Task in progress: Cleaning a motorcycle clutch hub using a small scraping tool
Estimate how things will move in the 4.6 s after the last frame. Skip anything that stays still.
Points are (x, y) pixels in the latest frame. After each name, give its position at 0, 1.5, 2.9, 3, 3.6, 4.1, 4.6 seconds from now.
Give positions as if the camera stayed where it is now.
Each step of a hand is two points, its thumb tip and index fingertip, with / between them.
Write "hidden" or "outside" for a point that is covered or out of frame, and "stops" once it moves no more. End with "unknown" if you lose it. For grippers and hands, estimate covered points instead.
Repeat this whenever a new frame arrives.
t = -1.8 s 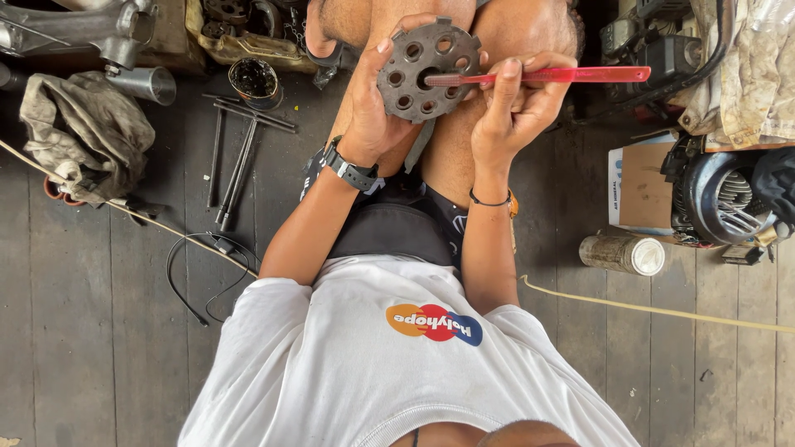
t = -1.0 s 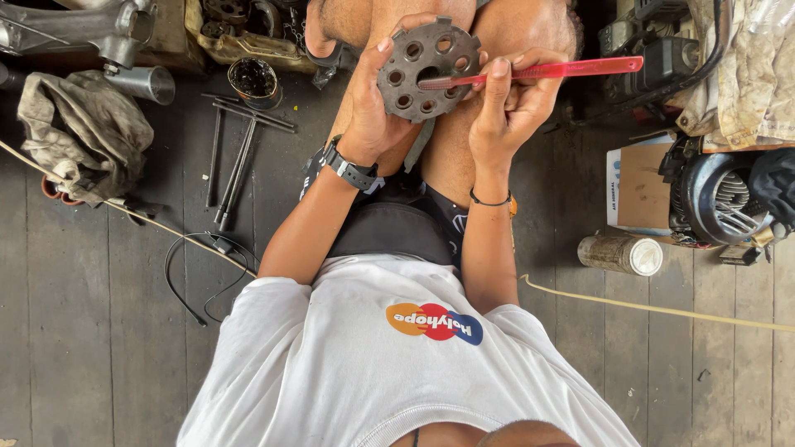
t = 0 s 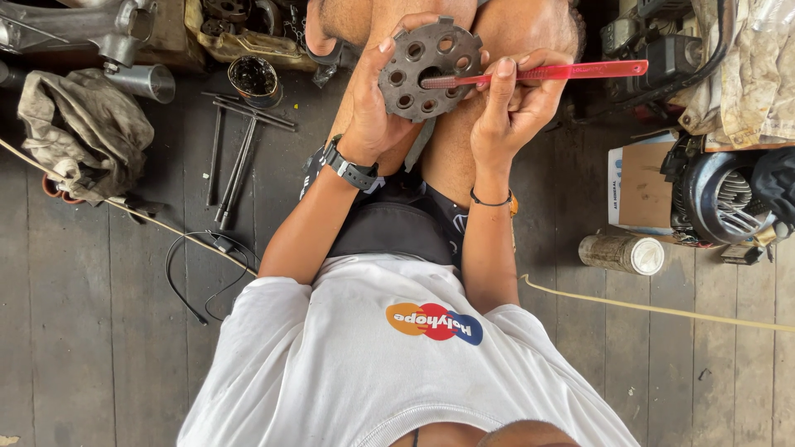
left hand: (390, 45)/(434, 19) (393, 49)/(439, 23) (394, 52)/(438, 30) (395, 51)/(438, 31) (397, 54)/(437, 34) stops

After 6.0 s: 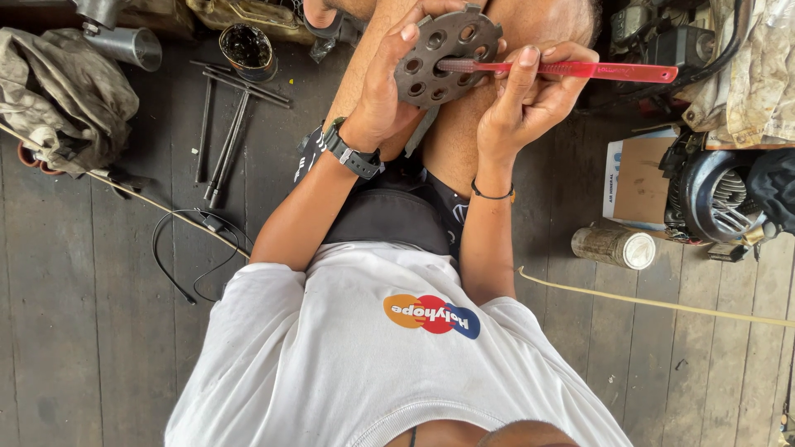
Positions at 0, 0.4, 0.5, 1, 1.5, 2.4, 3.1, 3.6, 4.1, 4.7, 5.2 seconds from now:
round metal clutch hub with holes: (448, 56) (448, 57) (448, 58) (449, 58) (448, 60) (449, 62) (451, 69) stops
left hand: (413, 32)/(460, 13) (413, 34)/(461, 13) (413, 34)/(460, 14) (414, 34)/(459, 15) (414, 34)/(461, 19) (411, 35)/(458, 18) (420, 50)/(450, 32) (422, 54)/(452, 42) (420, 52)/(449, 40) (417, 51)/(446, 34) (416, 49)/(449, 31)
right hand: (533, 52)/(545, 55) (540, 56)/(549, 61) (545, 59)/(553, 61) (542, 57)/(549, 63) (547, 62)/(551, 67) (547, 65)/(548, 66) (532, 60)/(538, 64) (536, 61)/(542, 69) stops

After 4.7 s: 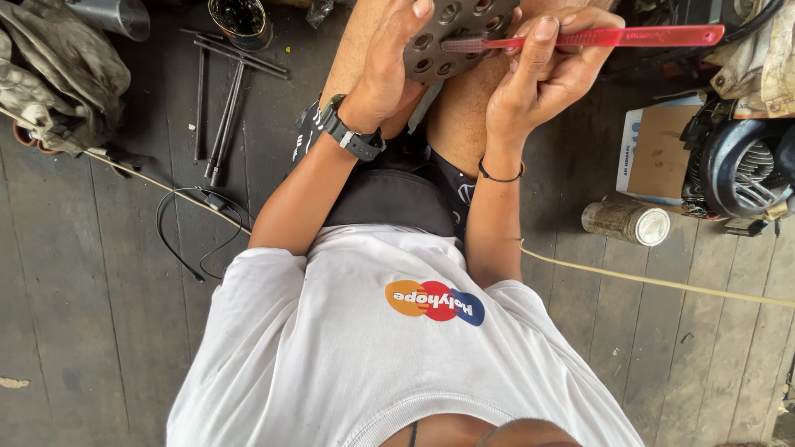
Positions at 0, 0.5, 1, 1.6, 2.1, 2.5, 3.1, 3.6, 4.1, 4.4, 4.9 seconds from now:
round metal clutch hub with holes: (460, 34) (459, 33) (455, 31) (454, 31) (450, 28) (451, 27) (451, 23) stops
red toothbrush: (583, 38) (584, 45) (577, 36) (577, 34) (577, 28) (581, 20) (579, 22) (589, 18) (582, 13) (577, 14) (572, 21)
left hand: (421, 10)/outside (419, 8)/outside (410, 0)/outside outside outside outside outside outside stops
right hand: (551, 23)/(560, 26) (556, 28)/(562, 29) (543, 23)/(555, 19) (543, 22)/(555, 18) (548, 13)/(556, 13) (550, 9)/(556, 6) (553, 10)/(565, 3) (567, 3)/outside outside (540, 1)/outside (531, 5)/(556, 9)

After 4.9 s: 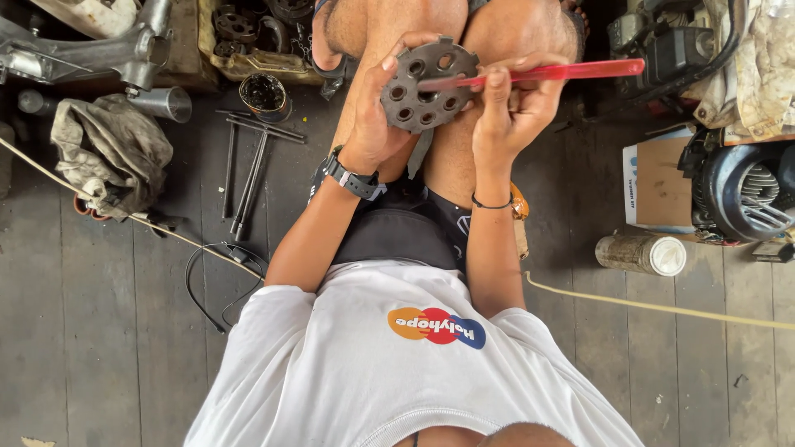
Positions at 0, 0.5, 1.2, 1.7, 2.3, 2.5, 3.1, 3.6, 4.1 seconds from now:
round metal clutch hub with holes: (430, 84) (431, 88) (463, 82) (469, 52) (477, 74) (481, 64) (480, 66) (474, 81) (472, 85)
red toothbrush: (532, 75) (554, 68) (598, 59) (621, 27) (596, 49) (596, 52) (595, 69) (590, 70) (582, 73)
left hand: (390, 60)/(434, 39) (396, 60)/(439, 41) (413, 49)/(481, 18) (412, 13)/outside (421, 41)/(490, 9) (421, 28)/outside (426, 38)/(488, 5) (418, 54)/(463, 47) (424, 59)/(471, 40)
right hand: (495, 66)/(518, 67) (536, 51)/(547, 56) (584, 37)/(593, 47) outside/(618, 18) (578, 28)/(591, 35) (576, 28)/(587, 41) (577, 46)/(585, 58) (573, 54)/(581, 53) (564, 54)/(569, 59)

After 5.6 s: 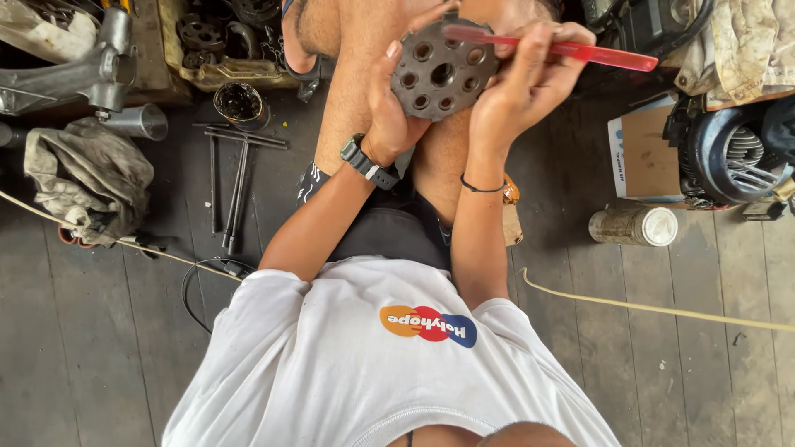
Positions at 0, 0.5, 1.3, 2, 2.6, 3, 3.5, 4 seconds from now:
right hand: (539, 34)/(550, 34) (541, 36)/(544, 36) (551, 37)/(549, 38) (536, 36)/(541, 34) (528, 37)/(529, 39) (546, 38)/(543, 41) stops

